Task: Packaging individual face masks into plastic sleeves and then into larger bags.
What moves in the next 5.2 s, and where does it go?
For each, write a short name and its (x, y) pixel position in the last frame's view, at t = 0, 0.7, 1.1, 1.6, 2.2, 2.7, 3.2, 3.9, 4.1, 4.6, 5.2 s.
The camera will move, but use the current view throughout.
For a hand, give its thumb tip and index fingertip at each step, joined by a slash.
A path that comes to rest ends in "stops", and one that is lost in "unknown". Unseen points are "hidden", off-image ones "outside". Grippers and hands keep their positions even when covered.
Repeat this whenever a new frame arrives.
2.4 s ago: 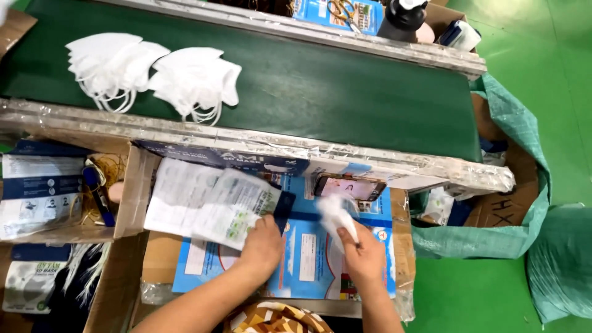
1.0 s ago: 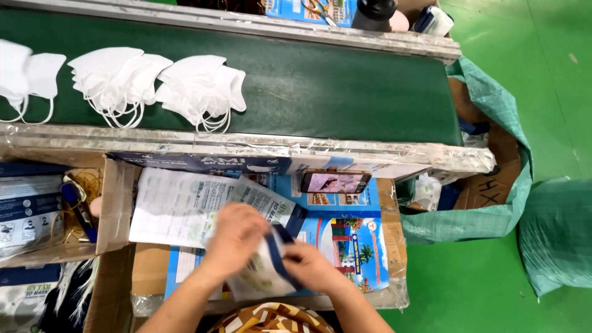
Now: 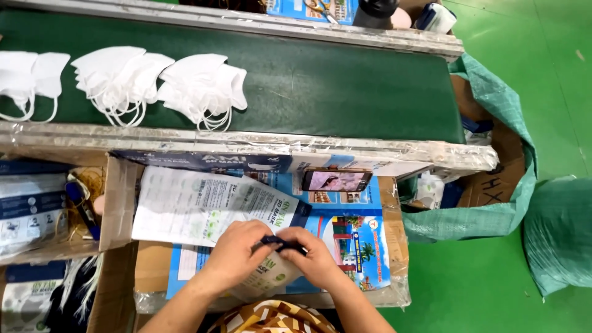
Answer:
white and navy mask pouch: (268, 265) (268, 268) (268, 264) (408, 126) (446, 119) (446, 119) (446, 119) hidden hidden hidden hidden
stack of white face masks: (204, 87) (204, 87) (204, 87) (204, 87) (204, 87) (204, 87) (229, 77) (261, 208) (256, 211) (273, 229) (289, 227)
white and navy mask pouch: (264, 205) (264, 205) (264, 205) (262, 231) (205, 205) stops
left hand: (274, 246)/(271, 241) (267, 255)/(269, 248) (262, 260)/(257, 254) (244, 232)/(226, 202) (195, 255)/(179, 239) (186, 258)/(171, 260) (252, 103)/(224, 74) (251, 219)/(257, 204) (250, 225)/(256, 211) (251, 239)/(268, 235) (264, 236)/(242, 199)
right hand: (280, 254)/(280, 246) (283, 257)/(281, 249) (283, 262)/(288, 259) (339, 224)/(337, 213) (258, 239)/(259, 217) (269, 237)/(269, 215) (282, 241)/(281, 230) (320, 230)/(306, 211) (332, 238)/(310, 223) (287, 241)/(291, 230) (296, 239)/(301, 220)

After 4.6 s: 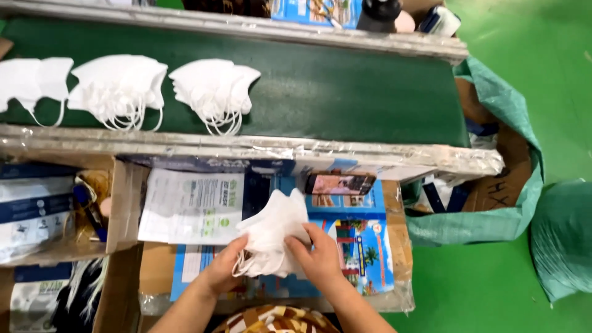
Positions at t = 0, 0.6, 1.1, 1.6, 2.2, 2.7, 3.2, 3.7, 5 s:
stack of white face masks: (275, 235) (290, 233) (293, 245) (296, 250) (304, 230) (296, 232) (279, 243) hidden hidden
white and navy mask pouch: (215, 207) (215, 207) (215, 207) (215, 207) (212, 212) (236, 212) (253, 270) (259, 274) (436, 92)
stack of white face masks: (215, 91) (215, 91) (215, 91) (215, 91) (215, 91) (215, 91) (215, 91) (215, 91) (307, 206)
left hand: (253, 246)/(270, 242) (265, 243)/(243, 206) (284, 255)/(290, 223) (275, 257)/(291, 225) (245, 213)/(238, 205) (262, 243)/(254, 242) (255, 231)/(254, 229) (267, 247)/(267, 242) (289, 219)/(293, 199)
right hand: (288, 247)/(292, 237) (298, 245)/(303, 226) (288, 257)/(292, 230) (293, 256)/(291, 238) (311, 240)/(309, 228) (283, 239)/(285, 228) (274, 264)/(269, 252) (281, 264)/(280, 249) (325, 227)/(328, 198)

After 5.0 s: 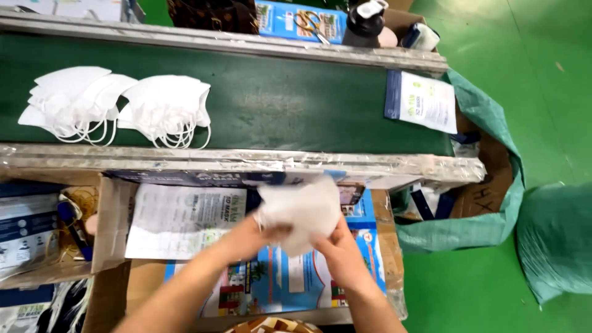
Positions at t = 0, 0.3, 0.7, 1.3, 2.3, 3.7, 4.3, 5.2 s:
stack of white face masks: (300, 214) (279, 243) (292, 254) (304, 233) (284, 241) hidden hidden hidden
white and navy mask pouch: (199, 218) (199, 218) (199, 218) (203, 221) (222, 244) (251, 278) (256, 272) (432, 90)
stack of white face masks: (166, 106) (166, 106) (166, 106) (166, 106) (166, 106) (166, 106) (166, 106) (134, 192)
white and navy mask pouch: hidden hidden hidden hidden (246, 212) (246, 212) (246, 212) (231, 224)
left hand: (282, 227)/(285, 206) (272, 261)/(271, 208) (276, 266)/(290, 225) (257, 238)/(254, 231) (267, 252)/(261, 251) (252, 244)/(252, 237) (261, 235)/(259, 223) (157, 198)/(153, 174)
right hand: (318, 233)/(320, 204) (283, 257)/(294, 223) (281, 261)/(282, 242) (313, 241)/(315, 230) (280, 247)/(279, 239) (296, 262)/(292, 259) (303, 248)/(298, 244) (228, 269)/(226, 238)

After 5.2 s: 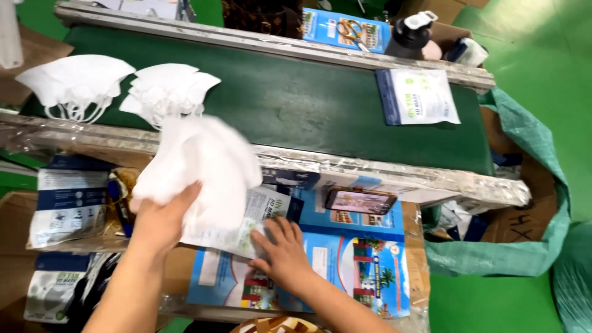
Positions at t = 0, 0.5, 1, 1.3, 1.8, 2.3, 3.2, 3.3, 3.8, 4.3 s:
stack of white face masks: (202, 174) (242, 236) (309, 243) (308, 247) (320, 255) (315, 240) (309, 250) (308, 254) (311, 248) (296, 254)
white and navy mask pouch: (260, 219) (219, 203) (219, 203) (219, 203) (225, 210) (226, 210) (221, 209) (220, 209) (277, 226) (289, 283)
left hand: (198, 186)/(196, 162) (224, 245)/(232, 232) (299, 261)/(302, 211) (294, 245)/(309, 219) (275, 228)/(281, 207) (265, 224)/(262, 211) (253, 215)/(248, 200) (252, 214)/(246, 200) (283, 258)/(277, 248) (280, 238)/(279, 230)
right hand: (252, 263)/(252, 233) (260, 239)/(260, 217) (311, 258)/(326, 227) (302, 256)/(319, 222) (338, 265)/(330, 251) (323, 254)/(323, 235) (326, 266)/(313, 241) (322, 265)/(313, 242) (297, 247)/(302, 240) (289, 273)/(288, 263)

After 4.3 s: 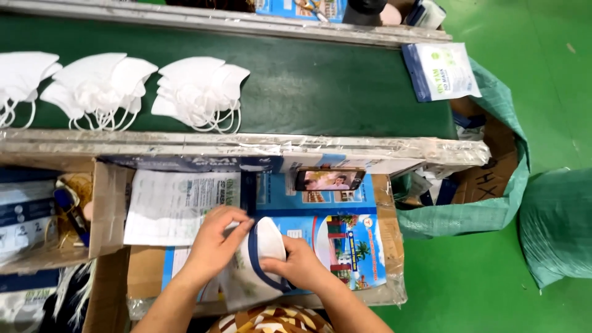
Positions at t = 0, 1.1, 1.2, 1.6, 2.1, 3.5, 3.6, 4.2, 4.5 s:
white and navy mask pouch: (248, 273) (249, 259) (252, 252) (413, 80) (413, 80) hidden hidden hidden hidden
stack of white face masks: (200, 90) (200, 90) (200, 90) (202, 81) (276, 211) (285, 240) (285, 233) (304, 221) (290, 231)
left hand: (250, 227)/(248, 219) (248, 235)/(248, 232) (243, 218)/(242, 212) (219, 106)/(205, 73) (263, 218)/(261, 194) (265, 241)/(282, 212) (249, 225)/(263, 202) (250, 219)/(249, 210) (250, 216)/(248, 209)
right hand: (264, 261)/(262, 251) (281, 248)/(281, 245) (297, 236)/(295, 234) (327, 221)/(318, 211) (295, 224)/(302, 191) (285, 244)/(281, 227) (296, 244)/(289, 230) (313, 231)/(311, 215) (305, 245)/(292, 223)

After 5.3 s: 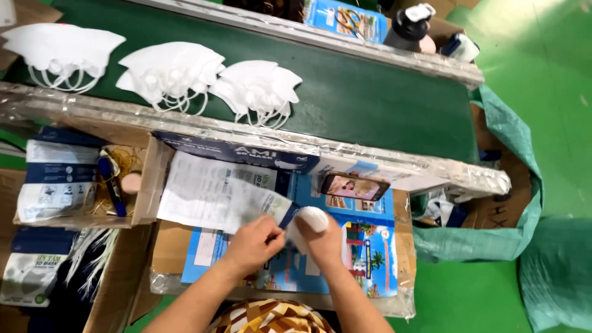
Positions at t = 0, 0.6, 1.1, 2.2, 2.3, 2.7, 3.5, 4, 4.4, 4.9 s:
stack of white face masks: (309, 225) (287, 235) hidden hidden hidden hidden hidden hidden hidden hidden
white and navy mask pouch: (258, 206) (267, 267) (278, 260) (311, 205) (385, 159) (466, 130) hidden hidden hidden hidden
stack of white face masks: (256, 90) (256, 90) (256, 90) (256, 90) (256, 90) (287, 89) (297, 237) (324, 247) (328, 223) (313, 230)
white and navy mask pouch: (211, 188) (211, 188) (211, 188) (211, 188) (211, 188) (211, 188) (211, 188) (239, 180) (243, 193) (258, 195)
left hand: (280, 233)/(274, 232) (267, 227)/(266, 224) (277, 228)/(276, 225) (265, 196)/(261, 178) (264, 155)/(249, 129) (285, 108)/(284, 97) (282, 250)/(299, 203) (275, 221)/(279, 195) (284, 227)/(279, 218) (284, 218)/(283, 211)
right hand: (299, 223)/(304, 219) (287, 257)/(284, 246) (291, 257)/(294, 248) (353, 224)/(347, 221) (379, 205)/(365, 199) (338, 240)/(334, 231) (293, 247)/(305, 219) (332, 252)/(323, 240) (334, 227)/(336, 222) (320, 245)/(317, 226)

